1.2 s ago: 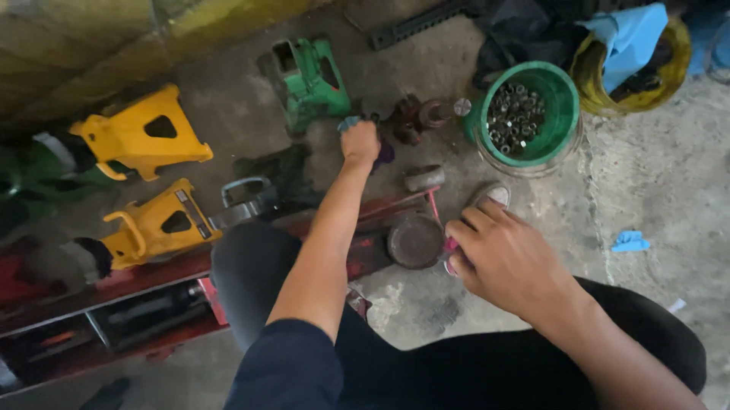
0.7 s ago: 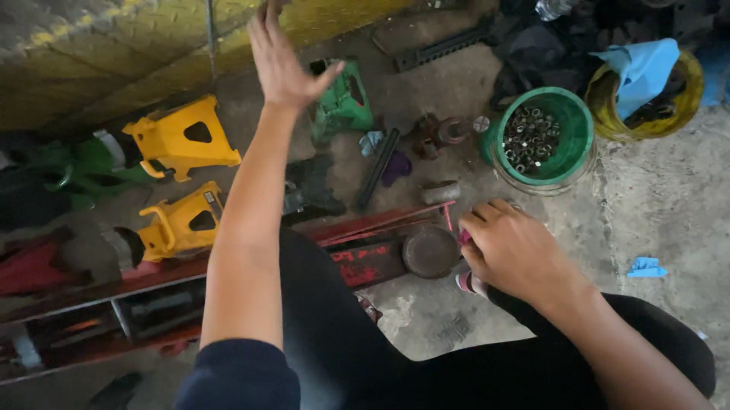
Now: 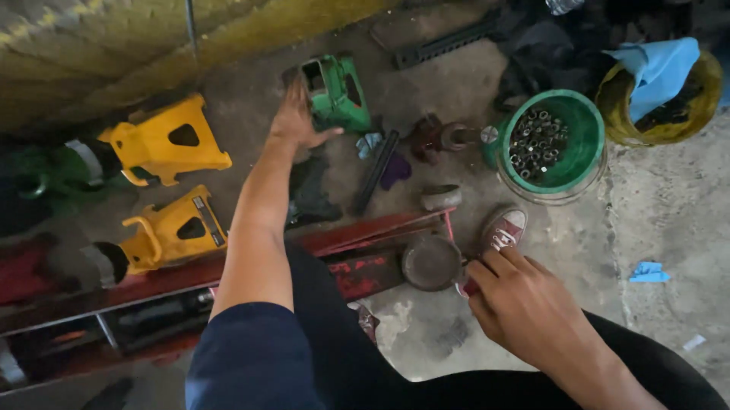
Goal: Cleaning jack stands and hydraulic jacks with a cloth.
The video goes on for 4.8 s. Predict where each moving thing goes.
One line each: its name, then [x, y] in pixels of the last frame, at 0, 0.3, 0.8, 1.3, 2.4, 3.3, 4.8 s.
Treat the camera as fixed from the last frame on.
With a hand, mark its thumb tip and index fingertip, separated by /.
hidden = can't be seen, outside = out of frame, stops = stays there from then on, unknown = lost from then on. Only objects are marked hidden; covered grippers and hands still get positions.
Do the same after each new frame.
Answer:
green jack stand base: [335, 96] [335, 96] [335, 95] [351, 72] [393, 194] [395, 195] [352, 186]
red cleaning cloth: [470, 287] [474, 285] [476, 296] [475, 262] [363, 243] [406, 202] [436, 208]
left hand: [335, 134]/[301, 80] [322, 137]/[300, 74] [344, 107]/[320, 71] [336, 57]/[341, 42] [357, 191]/[384, 148] [387, 190]/[398, 155] [313, 179]/[339, 122]
right hand: [472, 299]/[472, 278] [477, 298]/[474, 276] [478, 312]/[475, 288] [479, 292]/[480, 264] [408, 295]/[361, 252] [427, 228]/[415, 186] [451, 241]/[439, 209]

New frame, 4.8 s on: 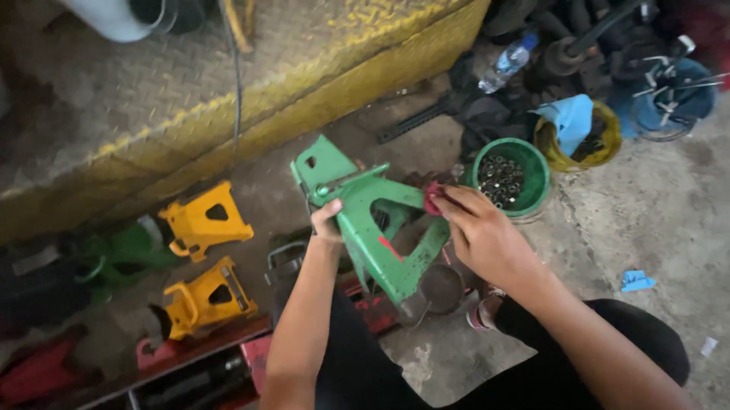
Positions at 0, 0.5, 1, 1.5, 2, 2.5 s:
green jack stand base: [367, 216] [366, 216] [361, 207] [379, 207] [385, 211] [414, 260]
red cleaning cloth: [435, 198] [399, 255] [420, 214] [381, 252] [419, 300] [403, 177]
left hand: [340, 203]/[352, 164] [338, 201]/[353, 165] [332, 190]/[345, 165] [346, 191]/[366, 175] [361, 202]/[370, 182] [384, 231]/[402, 209]
right hand: [451, 222]/[437, 197] [426, 283]/[407, 253] [444, 249]/[426, 227] [414, 267]/[388, 256] [443, 315]/[420, 305] [414, 193]/[413, 174]

